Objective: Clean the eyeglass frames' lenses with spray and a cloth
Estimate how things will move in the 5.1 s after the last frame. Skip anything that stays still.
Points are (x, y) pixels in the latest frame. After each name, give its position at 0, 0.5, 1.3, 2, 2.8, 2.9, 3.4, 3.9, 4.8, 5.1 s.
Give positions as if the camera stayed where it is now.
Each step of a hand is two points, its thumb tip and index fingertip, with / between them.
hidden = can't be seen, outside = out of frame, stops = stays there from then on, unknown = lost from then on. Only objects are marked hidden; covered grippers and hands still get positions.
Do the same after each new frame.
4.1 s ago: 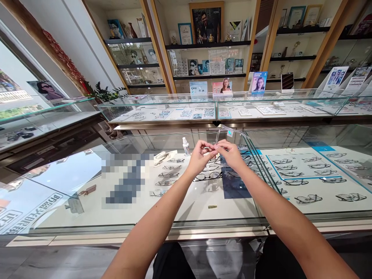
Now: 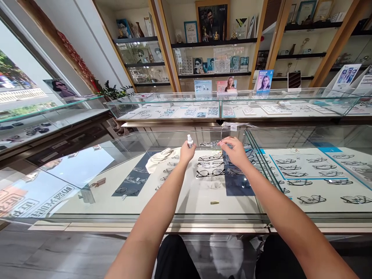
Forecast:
clear thin-rimmed eyeglasses: (227, 138) (223, 137) (219, 141) (223, 142) (224, 144) (225, 145) (225, 144) (227, 136) stops
small white spray bottle: (190, 143) (198, 143) (205, 149) (186, 137) (187, 142) stops
cream cleaning cloth: (158, 159) (158, 159) (158, 159) (158, 159) (158, 159) (158, 159) (160, 145) hidden (224, 151) (223, 147)
left hand: (196, 144)/(193, 142) (190, 128)/(200, 149) (208, 140)/(206, 157) (190, 140)/(189, 140) (194, 145)/(189, 143) (189, 141)/(182, 137) (163, 140)/(164, 139) (197, 134)/(192, 135) (222, 145)/(216, 146) (225, 146)/(224, 154)
right hand: (220, 143)/(218, 147) (219, 143)/(216, 148) (218, 144)/(215, 150) (223, 141)/(219, 146) (221, 144)/(224, 149) (221, 144)/(224, 149) (227, 141)/(225, 147) (226, 139)/(222, 141) stops

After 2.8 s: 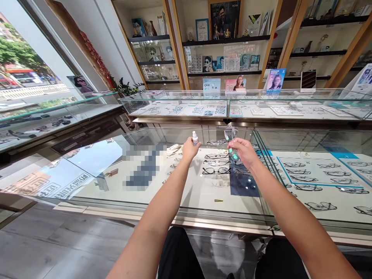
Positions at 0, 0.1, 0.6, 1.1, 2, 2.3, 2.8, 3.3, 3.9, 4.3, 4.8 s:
clear thin-rimmed eyeglasses: (231, 143) (232, 144) (232, 143) (235, 135) (236, 133) (235, 135) (234, 132) (234, 133) (230, 132) stops
cream cleaning cloth: (173, 150) (173, 150) (172, 140) hidden (235, 148) (233, 145) (232, 144) (235, 146) (236, 148) (239, 149) (241, 150)
left hand: (201, 143)/(196, 140) (196, 139)/(190, 134) (172, 136)/(172, 136) (205, 132)/(200, 132) (229, 144)/(223, 145) (233, 145)/(231, 153) (231, 145)/(230, 147) (231, 146)/(226, 154) (235, 150)/(233, 151) (232, 146)/(227, 147) (225, 141)/(222, 147)
right hand: (229, 143)/(231, 148) (229, 143)/(231, 148) (234, 140)/(232, 146) (234, 138)/(229, 140) (235, 135)/(230, 137) (233, 136)/(227, 139) (231, 138)/(224, 139) (231, 137)/(223, 139) (231, 137)/(226, 139) (229, 136)/(220, 138) (229, 138)/(219, 140)

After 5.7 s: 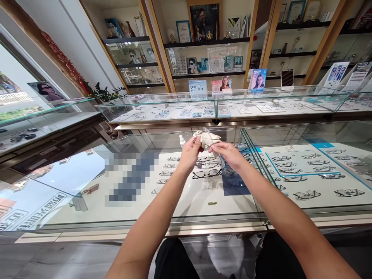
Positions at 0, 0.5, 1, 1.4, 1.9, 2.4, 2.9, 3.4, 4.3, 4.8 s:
clear thin-rimmed eyeglasses: (214, 149) (212, 154) (212, 153) (211, 150) (214, 142) (213, 147) (207, 138) (205, 138) (209, 130) (208, 135)
cream cleaning cloth: (207, 140) (204, 144) (204, 143) (201, 140) (189, 142) (194, 152) (185, 143) (186, 144) (181, 145) (186, 144)
left hand: (201, 136)/(202, 144) (208, 142)/(206, 145) (210, 145)/(206, 146) (196, 134)/(199, 137) (193, 133)/(193, 140) (215, 154)/(207, 133) (199, 139)/(184, 128) (200, 139)/(186, 129) (200, 141)/(180, 124) (201, 140)/(189, 129)
right hand: (210, 146)/(209, 152) (207, 152)/(207, 159) (207, 152)/(207, 160) (208, 149)/(207, 156) (217, 140)/(215, 148) (216, 146)/(218, 156) (224, 144)/(229, 130) (216, 143)/(222, 132) (223, 137)/(230, 126) (221, 139)/(226, 128)

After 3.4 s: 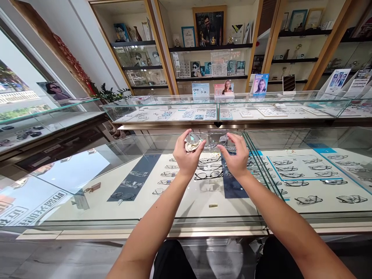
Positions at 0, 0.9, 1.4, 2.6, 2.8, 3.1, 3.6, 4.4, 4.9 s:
clear thin-rimmed eyeglasses: (208, 140) (213, 132) (212, 137) stops
left hand: (204, 141)/(190, 131) (204, 143)/(185, 126) (204, 141)/(194, 131) (204, 142)/(191, 133) stops
right hand: (219, 145)/(225, 134) (226, 139)/(234, 129) (224, 141)/(229, 130) (223, 142)/(227, 131) stops

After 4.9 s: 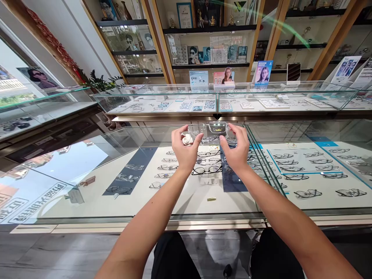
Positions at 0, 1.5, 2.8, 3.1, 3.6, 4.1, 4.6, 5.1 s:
clear thin-rimmed eyeglasses: (208, 129) (210, 132) (215, 132) (216, 131) (220, 132) (224, 134) stops
cream cleaning cloth: (187, 139) (189, 140) (198, 158) (198, 159) (202, 156) (203, 153) (204, 148) (203, 147)
left hand: (202, 133)/(189, 126) (205, 134)/(192, 125) (208, 135)/(209, 135) (208, 135)/(211, 138) (210, 135)/(213, 140) (215, 139)/(213, 141) (217, 140)/(212, 140) (216, 140)/(210, 139)
right hand: (223, 136)/(226, 124) (230, 128)/(231, 129) (213, 142)/(213, 137) (214, 140)/(215, 139) (218, 141)/(222, 143) (216, 139)/(219, 140) (216, 138)/(220, 141) (219, 138)/(220, 140)

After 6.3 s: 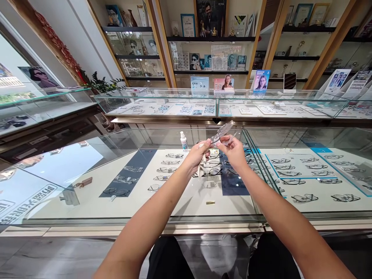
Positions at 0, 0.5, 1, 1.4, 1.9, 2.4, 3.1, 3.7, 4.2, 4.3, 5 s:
clear thin-rimmed eyeglasses: (221, 133) (225, 138) (217, 136) (217, 136) (217, 137) (217, 133) (225, 129) (205, 146) (205, 146) (205, 145) (218, 135)
cream cleaning cloth: (201, 159) (201, 163) (196, 141) (195, 141) (195, 142) (197, 152) (190, 158) (164, 150) (162, 143) (162, 143) (155, 153)
left hand: (212, 138)/(213, 143) (214, 141)/(217, 146) (210, 139)/(201, 133) (210, 139)/(199, 132) (212, 141)/(202, 134) (208, 135)/(203, 135) (203, 130)/(202, 140) (161, 133)/(162, 142) (166, 140)/(164, 138) (164, 140)/(164, 137) (163, 135)/(159, 131)
right hand: (215, 143)/(220, 141) (216, 144)/(220, 152) (228, 142)/(222, 132) (235, 128)/(228, 131) (234, 132)/(231, 131) (222, 138)/(222, 136) (223, 139)/(225, 138) (212, 147)/(210, 149) (209, 141)/(210, 143) (210, 140)/(209, 141) (221, 137)/(217, 136)

